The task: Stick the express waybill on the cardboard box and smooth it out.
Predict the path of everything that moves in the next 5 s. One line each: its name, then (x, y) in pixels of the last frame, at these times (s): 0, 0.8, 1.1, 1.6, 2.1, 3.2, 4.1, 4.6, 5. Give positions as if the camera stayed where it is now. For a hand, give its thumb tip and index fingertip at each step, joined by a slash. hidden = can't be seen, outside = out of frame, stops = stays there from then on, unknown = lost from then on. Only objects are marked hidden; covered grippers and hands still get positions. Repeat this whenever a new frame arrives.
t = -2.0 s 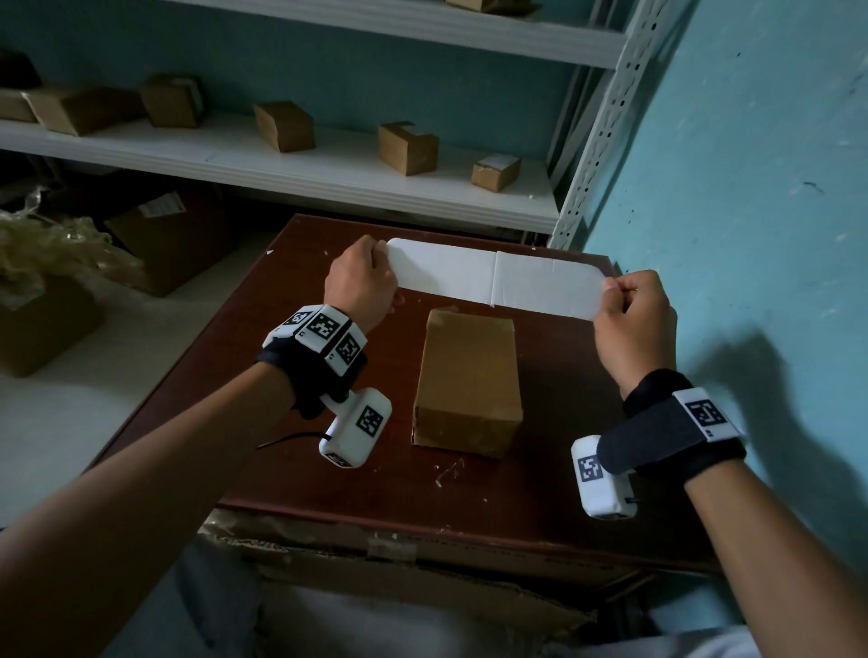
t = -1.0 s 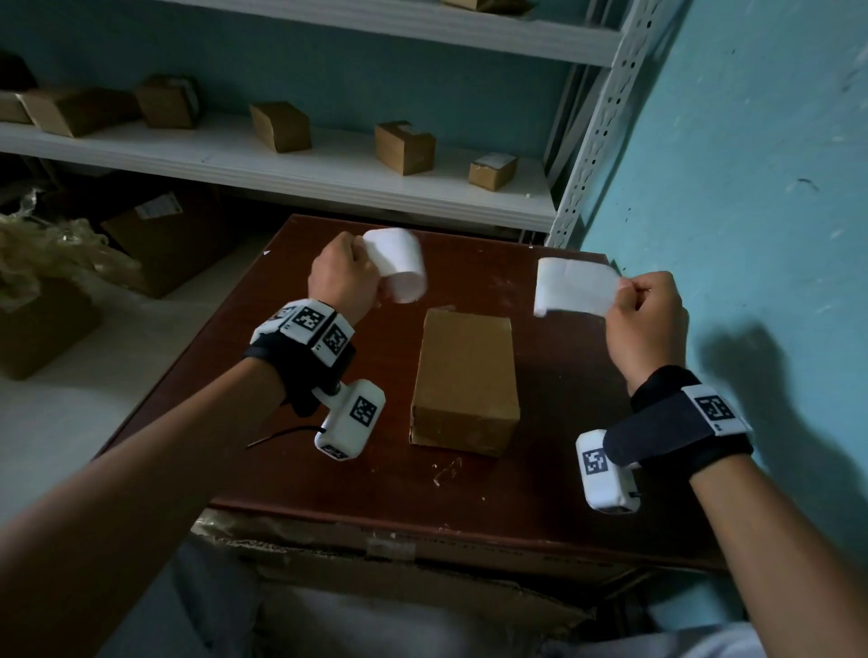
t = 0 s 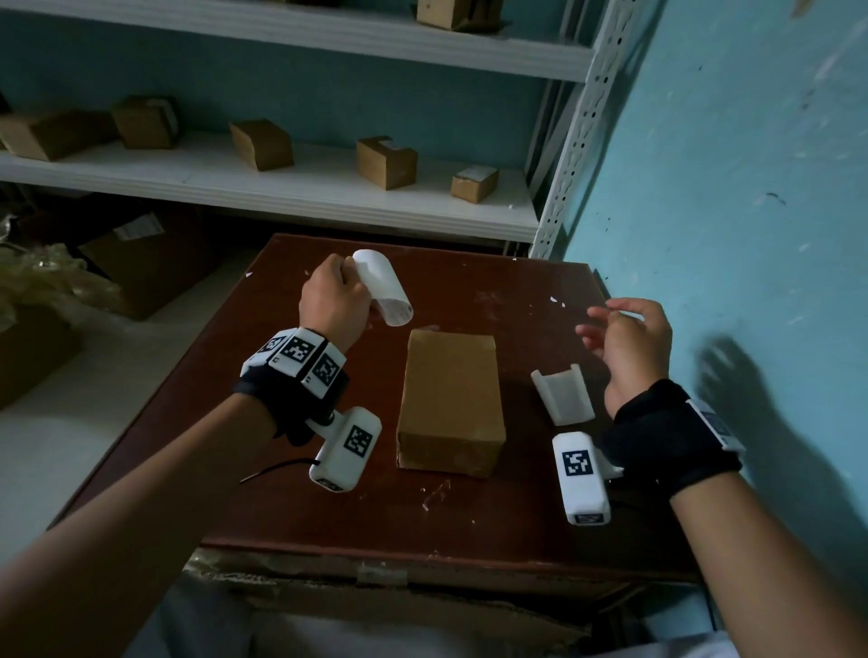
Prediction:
white printed waybill label: (384, 286) (415, 286) (419, 271) (423, 273) (425, 282) (464, 306) (458, 339) (457, 354) (454, 357)
left hand: (350, 258)/(358, 273) (384, 254)/(394, 277) (392, 259)/(403, 286) (388, 263)/(399, 293) (394, 260)/(409, 275) (407, 300)/(414, 289) (417, 349)/(435, 327) (428, 376)/(435, 333) (432, 383)/(435, 331)
right hand: (619, 329)/(613, 301) (459, 334)/(437, 311) (462, 313)/(451, 288) (464, 327)/(458, 290) (474, 311)/(461, 292) (486, 331)/(492, 299) (473, 373)/(485, 323) (466, 386)/(475, 335) (474, 391)/(477, 343)

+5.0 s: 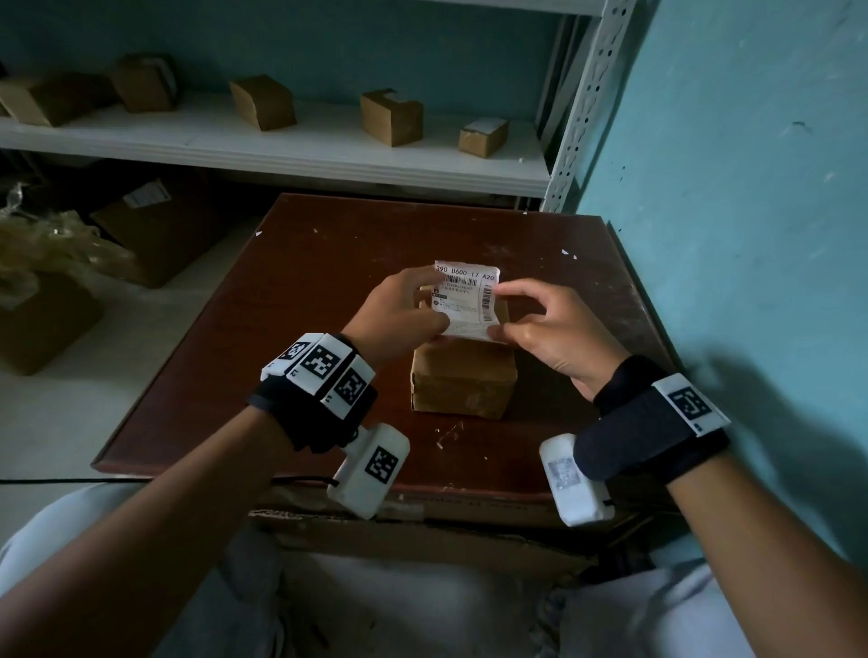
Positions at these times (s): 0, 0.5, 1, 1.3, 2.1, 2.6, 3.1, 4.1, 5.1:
white printed waybill label: (465, 300) (466, 307) (466, 311) (467, 312) (468, 315) (468, 316) (467, 317) (470, 314) (464, 323)
left hand: (444, 324)/(446, 276) (451, 321)/(452, 284) (460, 331)/(460, 280) (460, 330)/(456, 285) (460, 332)/(458, 287) (457, 331)/(455, 279) (460, 332)/(460, 297) (460, 320)/(452, 273) (456, 362)/(452, 282)
right hand: (485, 332)/(488, 287) (484, 332)/(489, 292) (481, 336)/(488, 291) (483, 336)/(492, 292) (480, 336)/(491, 293) (485, 343)/(493, 293) (482, 343)/(496, 296) (487, 318)/(491, 283) (471, 360)/(485, 287)

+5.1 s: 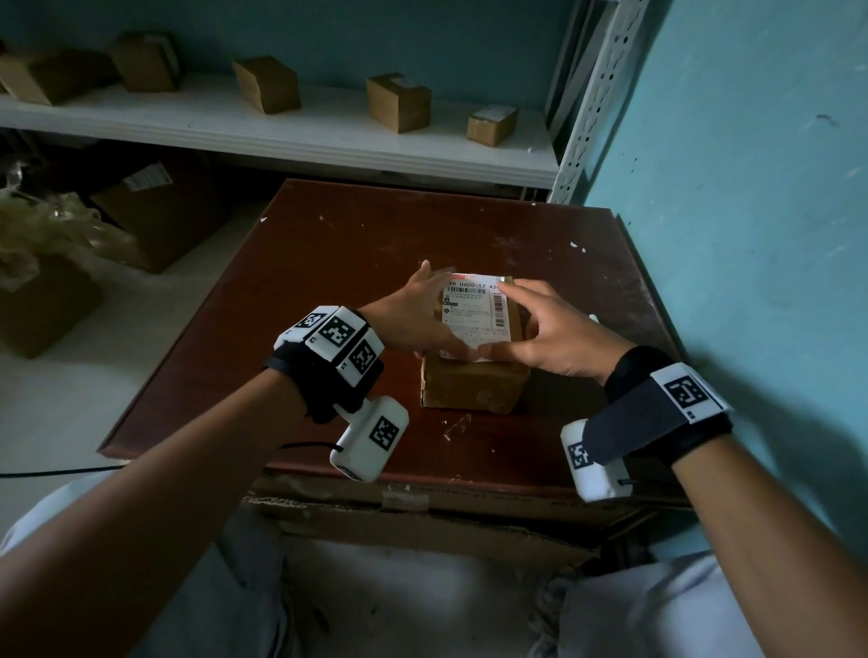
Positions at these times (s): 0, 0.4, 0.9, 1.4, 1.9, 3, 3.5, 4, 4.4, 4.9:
left hand: (466, 354)/(462, 273) (465, 359)/(466, 277) (443, 349)/(463, 276) (450, 312)/(450, 269) (450, 295)/(446, 275) (442, 303)/(446, 274) stops
right hand: (482, 353)/(496, 279) (483, 357)/(497, 283) (504, 359)/(496, 288) (465, 333)/(462, 288) (448, 329)/(452, 280) (444, 300)/(451, 263) (461, 291)/(474, 259) (474, 294)/(488, 257) (456, 293)/(468, 256) (441, 304)/(447, 263)

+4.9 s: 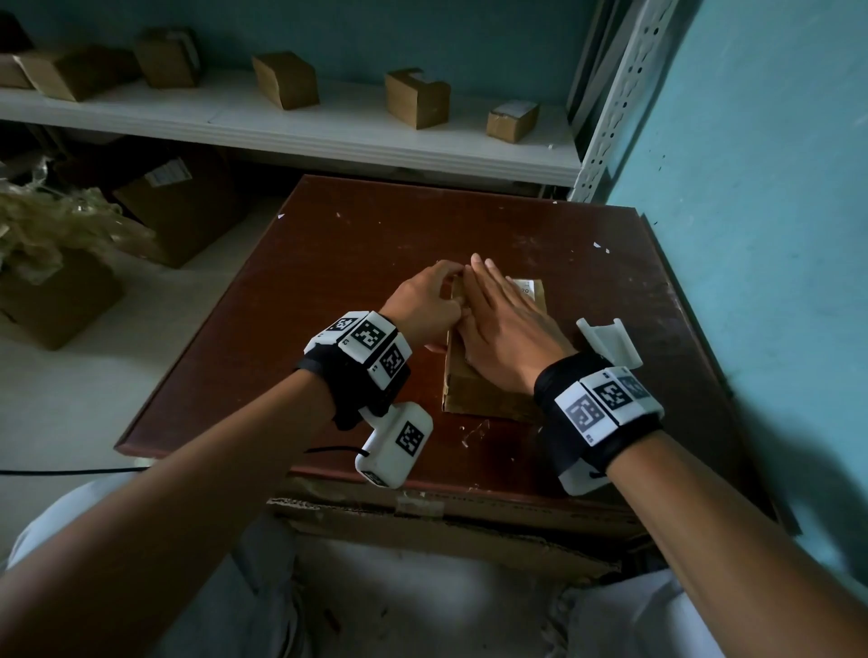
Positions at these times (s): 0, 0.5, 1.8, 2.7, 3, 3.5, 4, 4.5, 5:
right hand: (462, 306)/(469, 263) (459, 319)/(466, 272) (479, 343)/(482, 290) (490, 298)/(495, 262) (506, 299)/(511, 262) (512, 317)/(521, 271) (476, 328)/(479, 278) (460, 317)/(467, 274) (471, 302)/(480, 267)

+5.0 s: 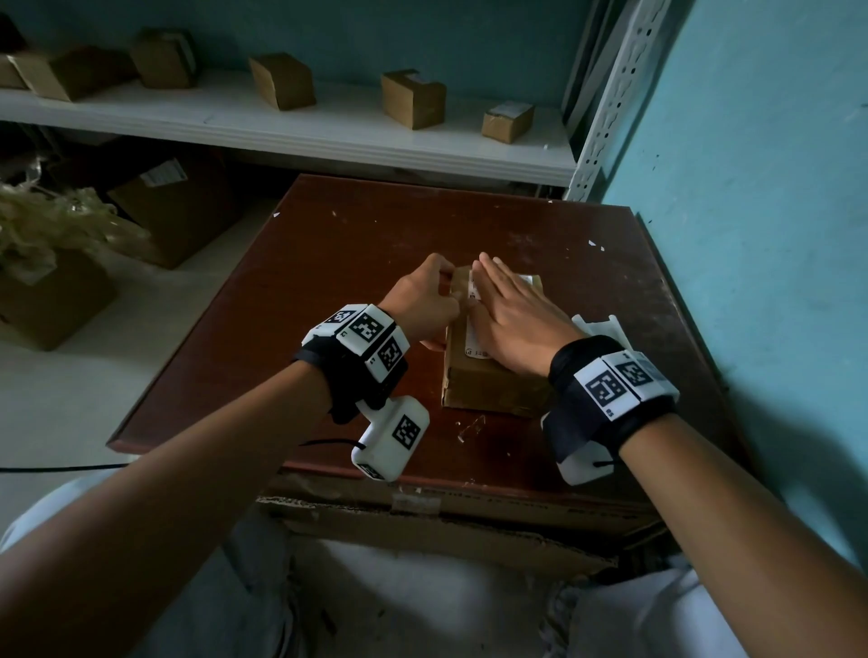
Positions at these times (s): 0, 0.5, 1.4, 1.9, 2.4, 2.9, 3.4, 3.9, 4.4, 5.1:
white printed waybill label: (498, 316) (496, 317) (501, 317) (504, 317) (501, 317) (506, 319) (516, 322) (516, 325) (517, 324) (508, 309)
brown cardboard box: (494, 345) (494, 345) (494, 345) (494, 345) (494, 345) (494, 345) (494, 345) (494, 345) (494, 345) (508, 332)
left hand: (462, 289)/(460, 271) (462, 292)/(455, 269) (465, 298)/(472, 264) (463, 294)/(473, 263) (462, 292)/(465, 261) (465, 292)/(485, 277) (518, 352)/(501, 291) (514, 361)/(508, 300) (495, 360)/(504, 283) (463, 326)/(486, 270)
right hand: (466, 297)/(475, 262) (499, 298)/(510, 259) (460, 314)/(468, 267) (457, 309)/(467, 264) (498, 302)/(505, 262) (508, 319)/(521, 271) (509, 357)/(536, 277) (511, 371)/(538, 279) (529, 369)/(539, 281) (542, 326)/(546, 272)

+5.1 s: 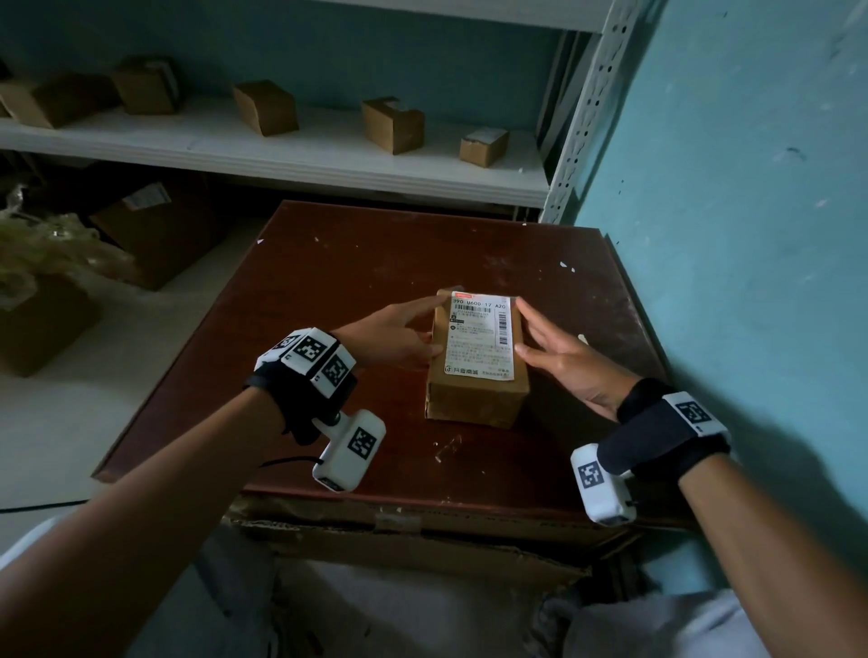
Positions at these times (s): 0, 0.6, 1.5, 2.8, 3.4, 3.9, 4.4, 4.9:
white printed waybill label: (479, 335) (459, 317) (470, 319) (473, 331) (478, 327) stops
brown cardboard box: (477, 358) (457, 340) (467, 344) (467, 344) (474, 348) stops
left hand: (436, 352)/(457, 298) (416, 331)/(447, 284) (448, 337)/(448, 285) (450, 336)/(453, 298) (445, 337)/(450, 306) (446, 334)/(451, 319) (438, 342)/(452, 323) (447, 339)/(457, 292)
right hand: (510, 350)/(514, 299) (492, 326)/(498, 290) (450, 338)/(451, 284) (442, 289)/(456, 262) (467, 291)/(480, 259) (444, 309)/(450, 272) (437, 323)/(434, 286) (453, 345)/(449, 295)

